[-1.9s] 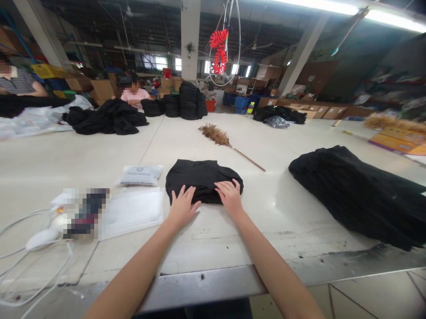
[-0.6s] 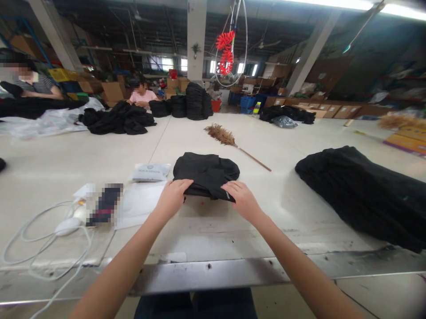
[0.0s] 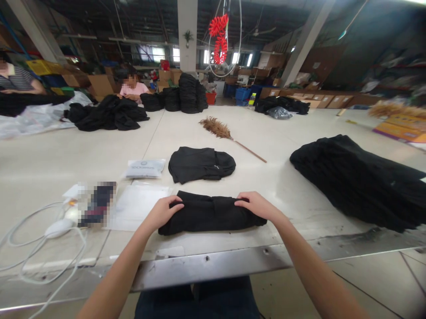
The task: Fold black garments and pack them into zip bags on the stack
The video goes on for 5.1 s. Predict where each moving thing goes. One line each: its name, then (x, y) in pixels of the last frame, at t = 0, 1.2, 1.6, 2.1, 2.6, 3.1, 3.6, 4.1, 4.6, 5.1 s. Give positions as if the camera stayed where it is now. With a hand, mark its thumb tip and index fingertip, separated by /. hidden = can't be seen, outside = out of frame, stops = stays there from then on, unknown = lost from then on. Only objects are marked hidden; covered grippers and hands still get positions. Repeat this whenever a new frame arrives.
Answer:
black garment: (212, 214) (211, 202) (210, 204) (212, 204) (211, 205) (216, 209) (217, 206) (212, 203) (200, 205) (197, 212)
left hand: (183, 205)/(184, 206) (196, 187)/(195, 189) (196, 192)/(193, 189) (185, 209)/(191, 210) (177, 215)/(188, 210) (197, 238)/(203, 227) (195, 225)/(195, 208) (203, 230)/(208, 213) (182, 212)/(189, 205) (196, 216)/(195, 218)
right hand: (236, 204)/(238, 209) (226, 191)/(224, 190) (224, 194)/(225, 193) (243, 213)/(234, 209) (240, 219)/(234, 203) (252, 203)/(247, 193) (242, 187)/(245, 185) (230, 181)/(232, 171) (199, 225)/(193, 216) (212, 229)/(204, 222)

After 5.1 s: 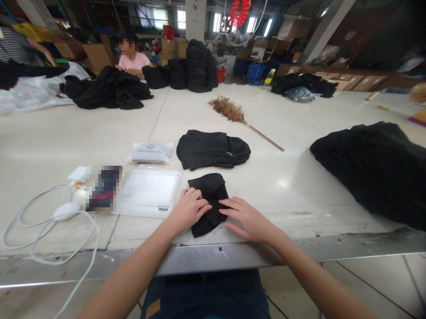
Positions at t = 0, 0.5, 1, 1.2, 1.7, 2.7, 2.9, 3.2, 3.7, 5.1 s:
black garment: (210, 202) (210, 204) (207, 203) (205, 204) (208, 202) (201, 196) (210, 181) (210, 182) (211, 183) (213, 210)
frosted zip bag: (148, 191) (148, 191) (148, 191) (148, 191) (148, 191) (148, 191) (148, 191) (148, 193) (148, 194) (200, 193)
left hand: (210, 207)/(208, 208) (204, 205)/(203, 180) (191, 198)/(199, 186) (189, 198)/(203, 190) (205, 206)/(202, 181) (198, 201)/(202, 188) (177, 183)/(175, 172) (160, 182)/(166, 173) (163, 174)/(164, 175) (209, 208)/(210, 202)
right hand: (227, 221)/(219, 213) (214, 189)/(212, 183) (227, 204)/(220, 209) (229, 208)/(221, 215) (209, 213)/(206, 188) (212, 199)/(204, 190) (221, 186)/(211, 176) (219, 186)/(209, 178) (218, 188)/(209, 176) (223, 207)/(210, 202)

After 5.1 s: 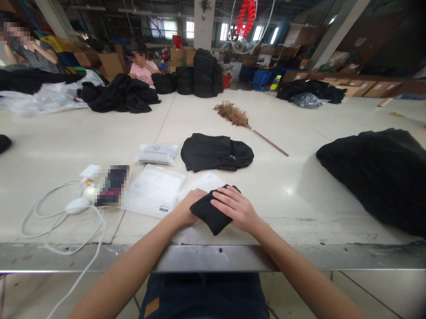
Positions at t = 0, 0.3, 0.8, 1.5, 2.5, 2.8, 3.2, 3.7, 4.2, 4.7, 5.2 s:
black garment: (214, 210) (213, 223) (224, 206) (218, 215) (225, 206) (226, 205) (233, 203) (224, 209) (221, 205) (233, 214) (232, 219)
left hand: (210, 209)/(211, 202) (209, 205)/(208, 207) (209, 198)/(210, 200) (209, 200)/(210, 201) (203, 201)/(206, 199) (212, 209)/(214, 210) (230, 216)/(228, 198) (214, 219)/(228, 223) (212, 214)/(227, 217) (212, 205)/(208, 204) (209, 202)/(209, 203)
right hand: (224, 207)/(211, 202) (220, 222)/(210, 219) (230, 206)/(217, 197) (222, 214)/(209, 211) (217, 202)/(220, 186) (218, 209)/(225, 196) (228, 205)/(234, 191) (232, 199)/(227, 186) (228, 200)/(218, 194) (234, 213)/(224, 196) (233, 218)/(222, 207)

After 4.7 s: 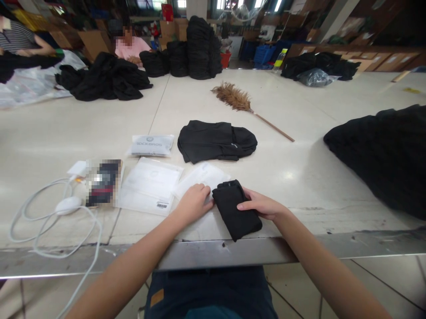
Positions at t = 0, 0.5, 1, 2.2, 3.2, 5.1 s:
black garment: (236, 209) (235, 214) (234, 210) (227, 199) (225, 190) (213, 188)
frosted zip bag: (201, 184) (201, 188) (204, 186) (209, 180) (217, 170) (215, 167)
right hand: (238, 209)/(226, 190) (236, 214)/(224, 201) (237, 216)/(229, 196) (225, 196)/(223, 186) (227, 184)/(232, 181) (218, 191)/(206, 182)

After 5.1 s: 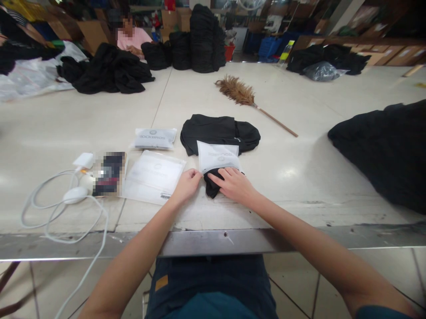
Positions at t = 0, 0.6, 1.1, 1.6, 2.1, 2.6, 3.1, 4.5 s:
black garment: (216, 180) (212, 176) (210, 173) (208, 171) (218, 171) (216, 166) (211, 164) (212, 168)
frosted zip bag: (218, 159) (212, 159) (212, 159) (210, 160) (210, 160) (209, 159) (212, 161) (212, 168)
right hand: (221, 183)/(209, 175) (215, 189)/(213, 172) (212, 176)/(211, 165) (209, 179)/(209, 165) (235, 178)/(231, 169) (229, 170)/(229, 174) (235, 173)/(234, 177) (228, 182)/(219, 174)

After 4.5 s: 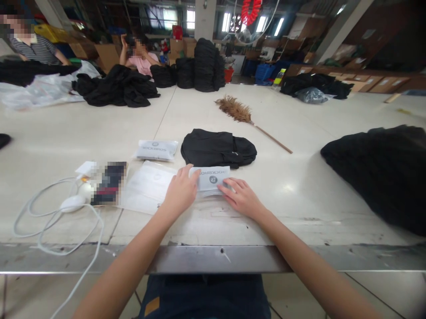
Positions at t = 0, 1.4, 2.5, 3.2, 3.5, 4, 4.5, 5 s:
black garment: (210, 181) (216, 187) (201, 189) (214, 195) stops
frosted zip bag: (210, 181) (224, 189) (200, 189) (214, 196) stops
left hand: (195, 183)/(202, 171) (241, 193)/(243, 190) (176, 171)/(178, 175) (193, 177)/(190, 177) (190, 176)/(185, 173) (234, 192)/(228, 179) (240, 208)/(238, 187) (251, 236)/(251, 217)
right hand: (226, 195)/(217, 187) (244, 190)/(243, 193) (247, 173)/(239, 177) (233, 183)/(235, 188) (234, 181)/(235, 186) (237, 185)/(238, 188) (238, 183)/(236, 185) (238, 182)/(238, 186)

